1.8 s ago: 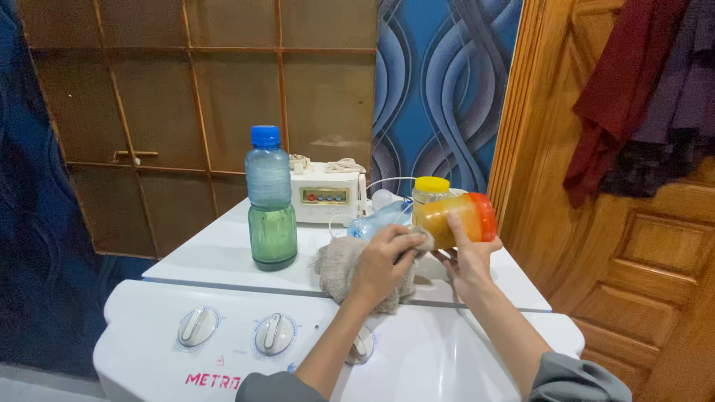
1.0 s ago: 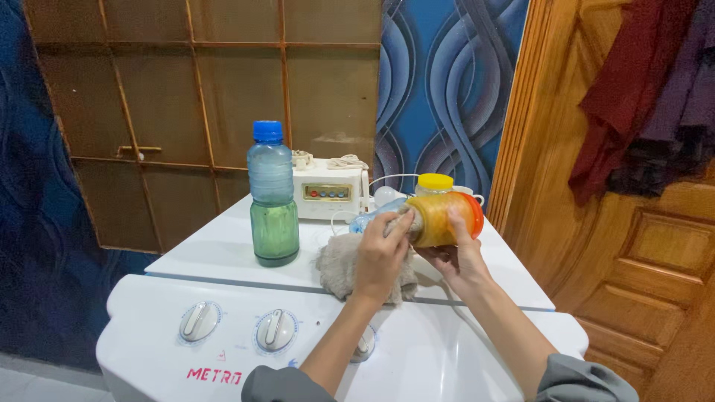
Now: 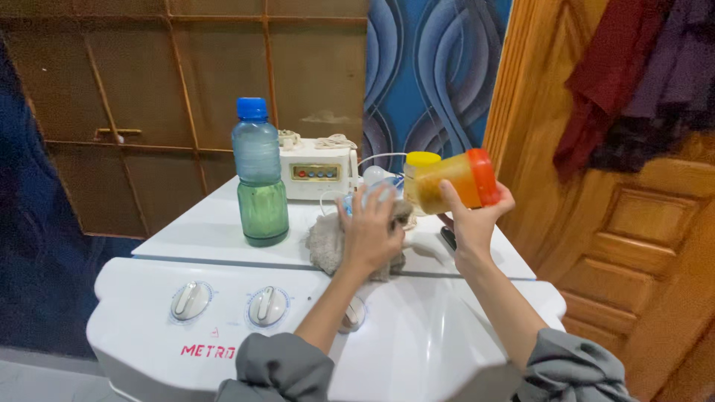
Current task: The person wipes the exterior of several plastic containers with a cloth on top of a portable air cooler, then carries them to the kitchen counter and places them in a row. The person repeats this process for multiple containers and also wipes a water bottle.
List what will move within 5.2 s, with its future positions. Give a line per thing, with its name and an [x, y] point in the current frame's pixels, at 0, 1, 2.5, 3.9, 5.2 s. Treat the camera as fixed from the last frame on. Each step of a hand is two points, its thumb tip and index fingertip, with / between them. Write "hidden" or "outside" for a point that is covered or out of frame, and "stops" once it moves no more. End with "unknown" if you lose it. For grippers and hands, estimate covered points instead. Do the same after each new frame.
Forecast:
orange plastic jar with red lid: [456, 183] [634, 255] hidden hidden hidden
grey-beige cloth: [335, 242] [363, 243] hidden hidden hidden
left hand: [401, 229]/[392, 189] [578, 264]/[617, 212] unknown
right hand: [443, 186]/[488, 181] [647, 304]/[681, 209] unknown

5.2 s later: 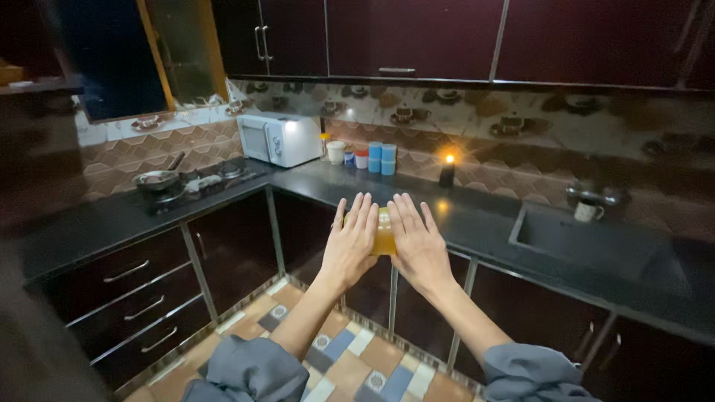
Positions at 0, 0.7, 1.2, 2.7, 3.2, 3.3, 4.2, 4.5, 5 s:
orange plastic jar with red lid: [383, 231] [370, 185] [351, 160] [319, 136] [327, 140] [333, 139] [351, 140] stops
left hand: [373, 260]/[372, 206] [358, 199]/[361, 168] [347, 175]/[345, 147] [319, 144]/[314, 133] [324, 148]/[321, 132] [328, 147]/[326, 130] [347, 146]/[345, 134] stops
right hand: [395, 249]/[391, 203] [379, 200]/[373, 164] [359, 173]/[354, 144] [317, 141]/[325, 134] [323, 145]/[336, 138] [331, 148]/[344, 140] [349, 143]/[361, 136] stops

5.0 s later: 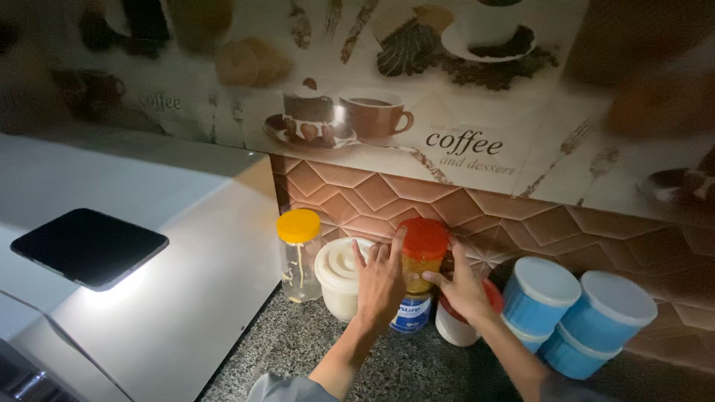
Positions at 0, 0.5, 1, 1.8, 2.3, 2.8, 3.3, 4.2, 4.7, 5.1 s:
left hand: [408, 271]/[397, 228] [409, 274]/[396, 228] [395, 278]/[391, 232] outside/[450, 329] outside unknown
right hand: [423, 273]/[447, 240] [419, 278]/[447, 239] [414, 278]/[442, 243] [468, 399]/[510, 332] outside unknown

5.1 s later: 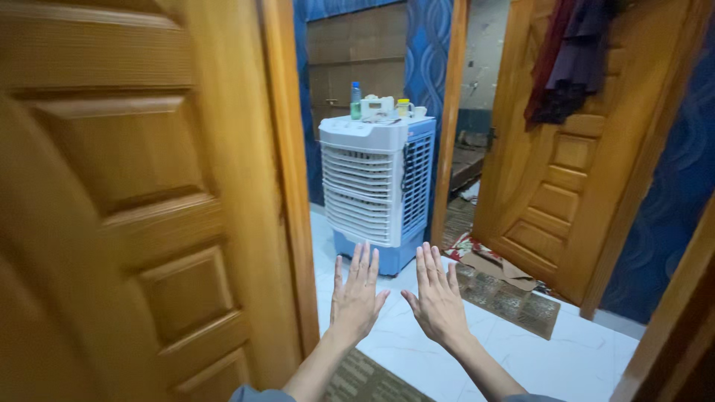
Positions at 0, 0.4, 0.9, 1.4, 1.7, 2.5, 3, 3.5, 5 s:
labelled plastic jar with yellow lid: [402, 108] [402, 108] [402, 108] [402, 108] [402, 108] [402, 108] [402, 108] [402, 108] [385, 101]
left hand: [390, 293]/[374, 252] [404, 241]/[394, 210] [406, 196]/[399, 173] [399, 152]/[394, 134] [392, 138]/[386, 122] [383, 116]/[382, 101] [394, 105]/[395, 91] [403, 108]/[402, 92] [380, 103]/[380, 97]
right hand: [402, 292]/[422, 251] [414, 236]/[429, 205] [410, 193]/[421, 168] [402, 146]/[407, 125] [394, 134]/[399, 115] [383, 115]/[390, 100] [395, 101]/[400, 87] [403, 106]/[408, 92] [384, 105]/[395, 94]

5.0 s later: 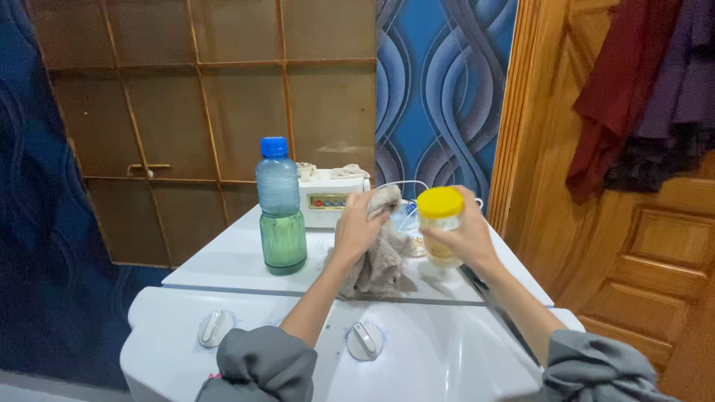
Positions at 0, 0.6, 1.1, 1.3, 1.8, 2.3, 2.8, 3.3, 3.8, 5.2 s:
labelled plastic jar with yellow lid: [441, 226] [420, 227] [426, 225] [426, 223] [432, 225] [430, 223] [443, 226] [457, 221] [474, 217] [474, 213]
grey-beige cloth: [378, 255] [384, 266] [394, 257] [390, 262] [395, 260] [389, 260] [389, 258] [413, 267] [400, 269] [377, 277]
left hand: [387, 215]/[377, 191] [399, 227]/[413, 209] [399, 213]/[416, 203] [397, 224]/[409, 216] [408, 218]/[424, 204] [404, 216]/[410, 208] [399, 210]/[406, 188] [427, 231]/[447, 215] [410, 233]/[414, 217] [452, 260]/[415, 206]
right hand: [422, 231]/[452, 187] [410, 249]/[422, 208] [403, 246]/[424, 210] [412, 242]/[429, 208] [412, 243]/[432, 207] [412, 238]/[437, 206] [440, 214]/[466, 204] [471, 209]/[464, 209] [498, 199]/[483, 198] [473, 207]/[508, 202]

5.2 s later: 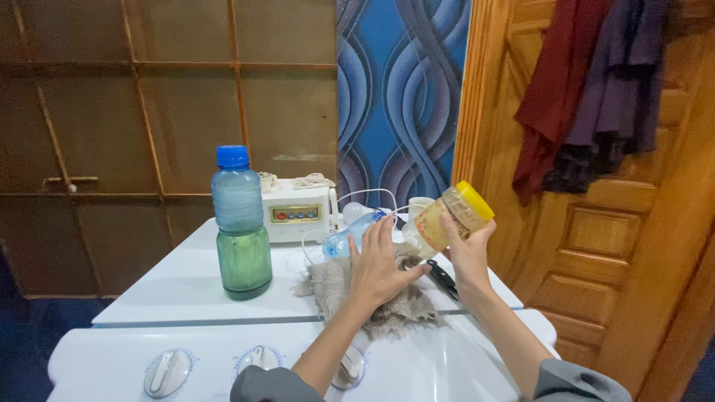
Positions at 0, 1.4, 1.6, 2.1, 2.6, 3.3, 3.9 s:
labelled plastic jar with yellow lid: [447, 221] outside outside hidden hidden hidden hidden
grey-beige cloth: [363, 299] [500, 358] [500, 358] hidden hidden hidden hidden
left hand: [427, 270]/[387, 216] outside outside unknown
right hand: [445, 215]/[475, 208] outside outside unknown

